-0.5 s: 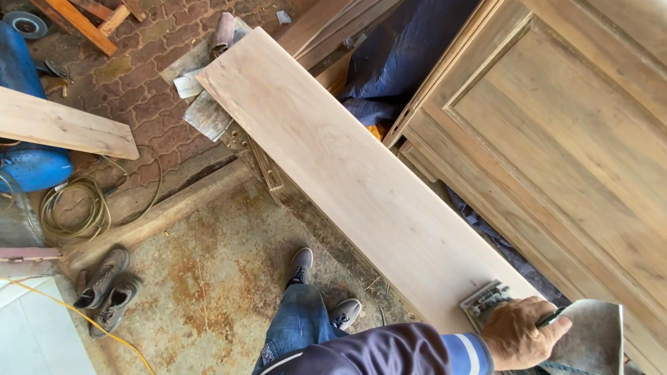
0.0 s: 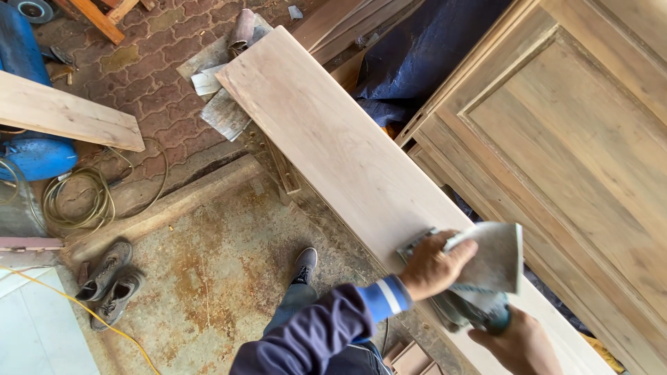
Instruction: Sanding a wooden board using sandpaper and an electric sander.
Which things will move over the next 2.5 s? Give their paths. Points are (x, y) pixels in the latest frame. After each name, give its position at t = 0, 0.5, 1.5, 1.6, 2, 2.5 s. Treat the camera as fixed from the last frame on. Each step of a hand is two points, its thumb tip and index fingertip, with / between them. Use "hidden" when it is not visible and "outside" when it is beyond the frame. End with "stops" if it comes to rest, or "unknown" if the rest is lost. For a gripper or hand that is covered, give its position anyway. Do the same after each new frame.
teal electric sander: (464, 299) (336, 193) (440, 218) (411, 189) (360, 137) (474, 249)
folded grey sandpaper sheet: (490, 256) (333, 140) (457, 164) (419, 139) (342, 85) (470, 196)
left hand: (469, 242)/(471, 251) (315, 131)/(329, 135) (436, 166)/(434, 174) (406, 140)/(405, 148) (343, 82)/(342, 71) (467, 190)/(462, 185)
right hand: (471, 335)/(483, 325) (348, 220)/(360, 206) (445, 246)/(457, 229) (420, 220)/(433, 206) (383, 169)/(388, 167) (495, 283)/(497, 269)

